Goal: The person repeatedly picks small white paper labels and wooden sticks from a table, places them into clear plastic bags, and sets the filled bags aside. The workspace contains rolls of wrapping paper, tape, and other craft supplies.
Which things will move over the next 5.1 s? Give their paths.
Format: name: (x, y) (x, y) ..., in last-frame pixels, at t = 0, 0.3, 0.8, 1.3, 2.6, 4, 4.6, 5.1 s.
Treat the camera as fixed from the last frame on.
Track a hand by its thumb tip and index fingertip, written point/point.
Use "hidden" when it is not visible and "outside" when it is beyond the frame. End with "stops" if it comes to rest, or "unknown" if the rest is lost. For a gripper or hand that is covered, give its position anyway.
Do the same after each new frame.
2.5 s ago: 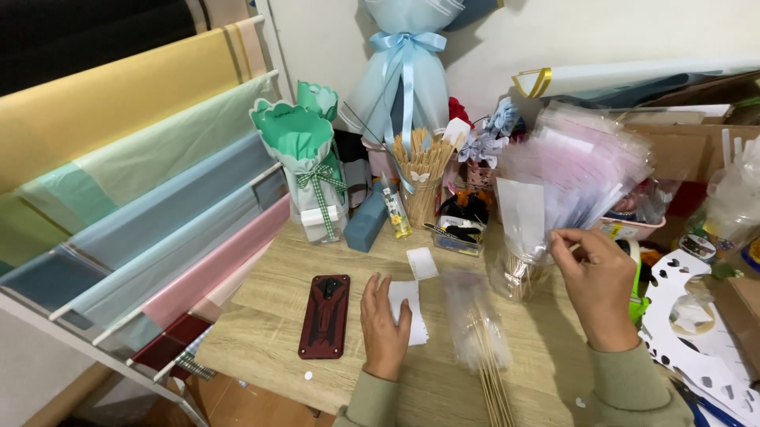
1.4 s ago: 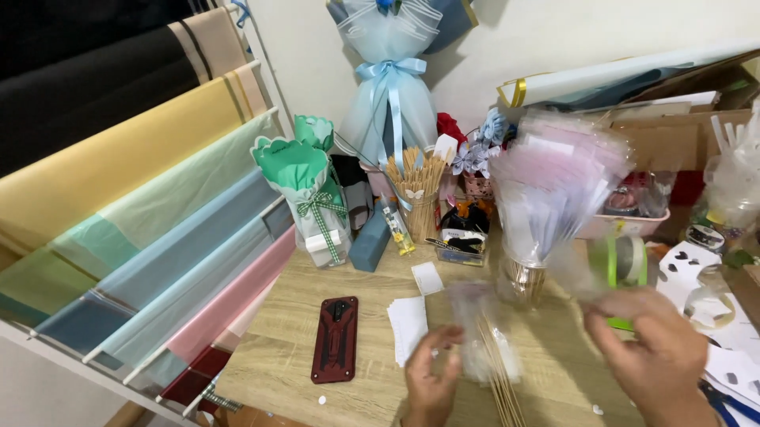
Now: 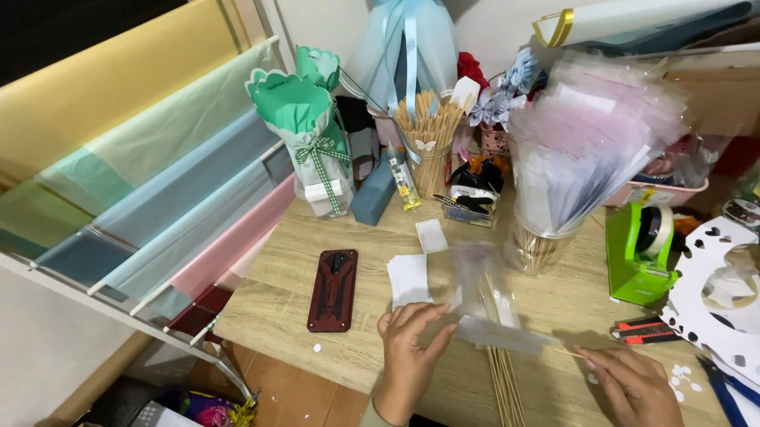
white paper slip: (499, 336) (494, 338) (496, 342) (497, 344) (511, 359) (407, 293) (409, 276) (410, 275)
clear plastic bag on a wooden stick: (505, 336) (500, 335) (503, 340) (504, 344) (525, 358) (548, 317) (480, 304) (481, 302)
left hand: (456, 330)/(448, 308) (455, 330)/(452, 311) (449, 330)/(441, 315) (450, 337)/(439, 320) (469, 371)/(472, 357) (409, 260)/(400, 266) (430, 283)/(387, 250) (429, 292)/(396, 258)
right hand: (595, 368)/(580, 350) (594, 369)/(578, 351) (596, 369)/(579, 352) (598, 370)/(581, 356) (634, 371)/(596, 361) (578, 398)/(582, 370) (525, 383)/(526, 347) (521, 376)/(522, 352)

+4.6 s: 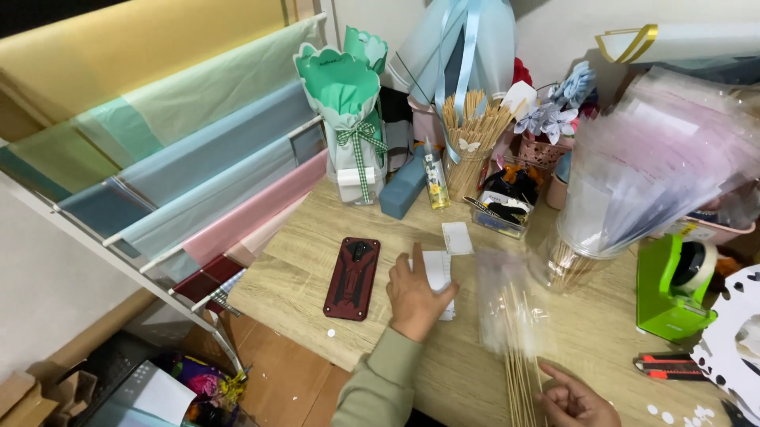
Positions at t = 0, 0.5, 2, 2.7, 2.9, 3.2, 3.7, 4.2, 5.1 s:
white paper slip with faint grid: hidden hidden hidden hidden (587, 214) (595, 209) (701, 196) (538, 328) (547, 355)
clear plastic bag on a wooden stick: hidden hidden hidden hidden (587, 214) (595, 209) (702, 193) (541, 329) (547, 354)
left hand: (457, 283)/(415, 244) (452, 292)/(423, 253) (453, 307)/(426, 265) (416, 271)/(414, 253) (411, 272)/(410, 255) (411, 273)/(410, 255) (418, 272)/(415, 257) (545, 337)/(546, 309) (503, 333)/(499, 311)
right hand: (538, 397)/(543, 362) (536, 390)/(539, 366) (540, 392)/(536, 371) (598, 267)/(618, 249) (591, 242)/(608, 246) (601, 243)/(609, 241) (693, 233)/(703, 238) (555, 376)/(561, 358) (633, 405)/(621, 385)

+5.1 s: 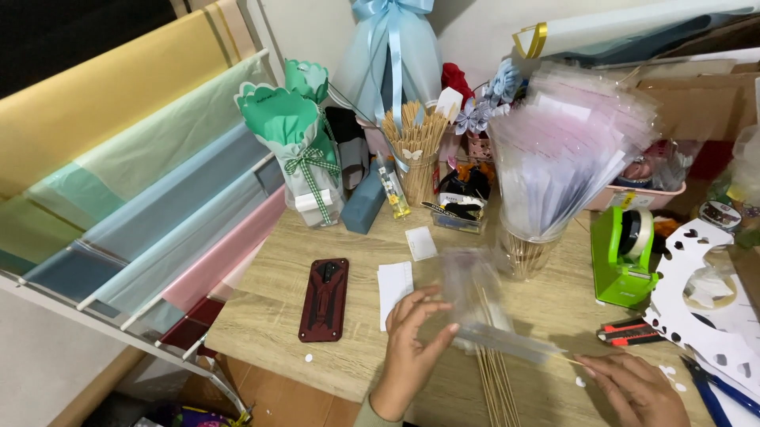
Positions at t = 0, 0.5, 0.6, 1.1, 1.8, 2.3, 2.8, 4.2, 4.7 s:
white paper slip with faint grid: (505, 342) (504, 352) (506, 356) (506, 351) (506, 372) (476, 356) (363, 314) (396, 295) (396, 295)
clear plastic bag on a wooden stick: (505, 340) (501, 350) (503, 354) (504, 354) (511, 372) (509, 358) (546, 303) (471, 300) (469, 297)
left hand: (457, 328)/(451, 307) (437, 326)/(422, 286) (431, 328)/(420, 289) (423, 330)/(430, 329) (454, 371)/(454, 364) (436, 359)/(435, 357) (345, 277)/(353, 269) (497, 376)/(434, 326) (394, 296)/(376, 273)
right hand: (594, 375)/(581, 357) (595, 375)/(578, 358) (597, 376)/(578, 360) (600, 384)/(582, 368) (603, 385)/(577, 372) (600, 373)/(583, 361) (593, 392)/(585, 371) (502, 371)/(512, 328) (563, 295)/(564, 270)

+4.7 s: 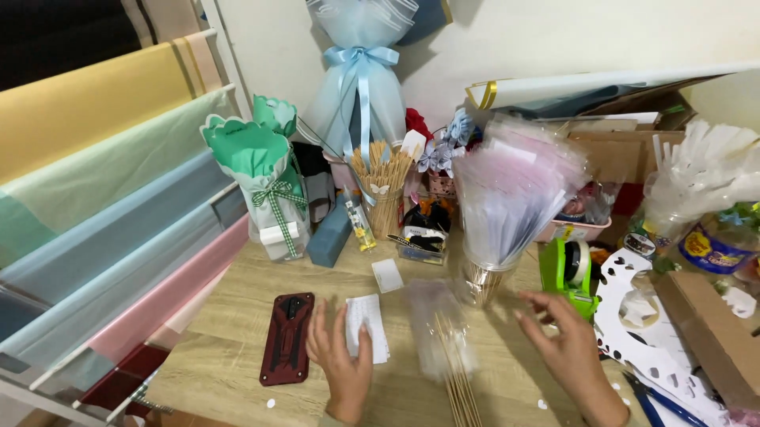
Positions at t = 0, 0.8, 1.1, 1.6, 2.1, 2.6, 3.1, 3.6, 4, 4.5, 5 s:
white paper slip with calendar grid: hidden (465, 225) (478, 215) (586, 284) (454, 350) (460, 366) (486, 381) (487, 397) (481, 400) (445, 384) (364, 332)
clear plastic bag on a wooden stick: hidden (427, 228) (417, 228) (544, 303) (451, 353) (462, 370) (490, 382) (492, 396) (489, 398) (488, 389) (512, 337)
left hand: (364, 328)/(346, 305) (338, 323)/(327, 303) (336, 323)/(326, 302) (384, 346)/(377, 321) (444, 349)/(449, 356) (435, 359)/(436, 349) (413, 367)/(407, 367) (433, 400)/(431, 391) (439, 403)/(436, 392) (407, 397)/(401, 396) (343, 302)/(348, 296)
right hand: (521, 319)/(521, 296) (477, 238)/(490, 247) (500, 231)/(514, 267) (561, 279)/(570, 282) (463, 393)/(462, 365) (544, 411)/(532, 393) (569, 409)/(556, 396) (584, 411)/(564, 398) (580, 412)/(562, 397) (582, 401)/(572, 384) (546, 415)/(546, 392)

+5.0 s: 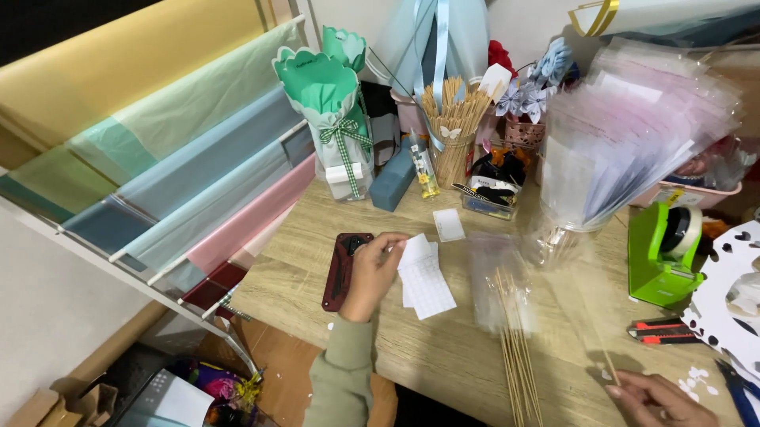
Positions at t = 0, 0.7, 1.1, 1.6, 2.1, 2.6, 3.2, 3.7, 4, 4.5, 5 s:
clear plastic bag on a wooden stick: (590, 302) (505, 287) (523, 277) stops
white paper slip with lines of text: hidden hidden hidden (593, 164) (535, 278) (498, 289) (531, 320) (542, 332) (539, 343) stops
clear plastic bag on a wooden stick: hidden hidden hidden (592, 168) (531, 277) (499, 289) (531, 320) (544, 332) (542, 342) stops
left hand: (403, 246)/(409, 240) (400, 239)/(405, 233) (392, 235)/(399, 231) (391, 235)/(396, 231) (481, 350)/(490, 288) (500, 298)/(509, 290) (454, 283)/(452, 276) (470, 320)/(480, 307) (478, 339)/(486, 332) (477, 345)/(489, 343) (484, 356)/(484, 349)
right hand: (609, 386)/(613, 365) (520, 376)/(529, 343) (576, 226)/(595, 216) (596, 198)/(606, 211) (567, 305)/(575, 283) (574, 351)/(575, 330) (625, 364)/(617, 351) (648, 367)/(634, 353) (650, 367)/(631, 354) (645, 367)/(628, 353) (644, 370)/(626, 357)

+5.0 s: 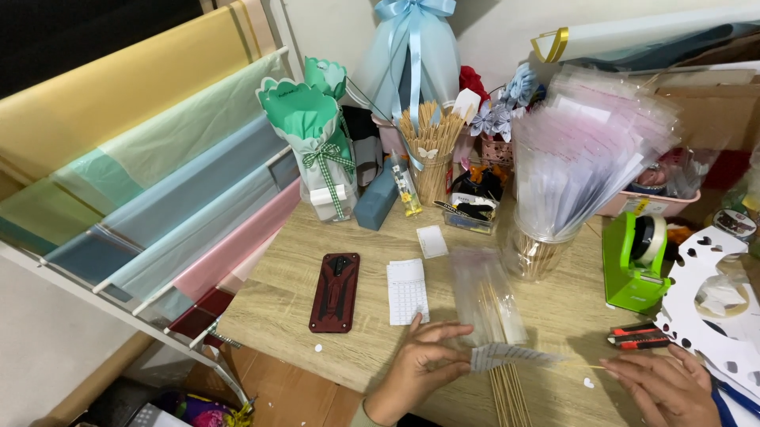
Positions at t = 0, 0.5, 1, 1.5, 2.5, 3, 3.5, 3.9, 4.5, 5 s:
white paper slip with lines of text: (517, 355) (497, 349) (410, 290) stops
clear plastic bag on a wooden stick: (525, 357) (533, 357) (573, 301) (521, 309) (469, 290) stops
white paper slip with printed text: hidden hidden hidden hidden hidden (538, 190) (526, 190) (583, 202) (476, 301) (501, 318)
clear plastic bag on a wooden stick: hidden hidden hidden hidden hidden (538, 190) (526, 190) (584, 197) (478, 303) (502, 316)
left hand: (469, 371)/(469, 364) (452, 353)/(450, 354) (381, 260)/(391, 256) (409, 268)/(398, 252) (403, 274)/(381, 248) (393, 275)/(381, 251) (391, 275)/(383, 253) (408, 278)/(394, 258) (473, 310)/(470, 289) (432, 309)/(430, 300)
right hand: (625, 377)/(608, 365) (636, 376)/(619, 360) (657, 382)/(654, 361) (557, 396)/(557, 371) (533, 248)/(551, 240) (525, 222)/(540, 209) (538, 214)/(540, 206) (585, 228)/(591, 225) (541, 349)/(551, 312) (601, 362)/(590, 344)

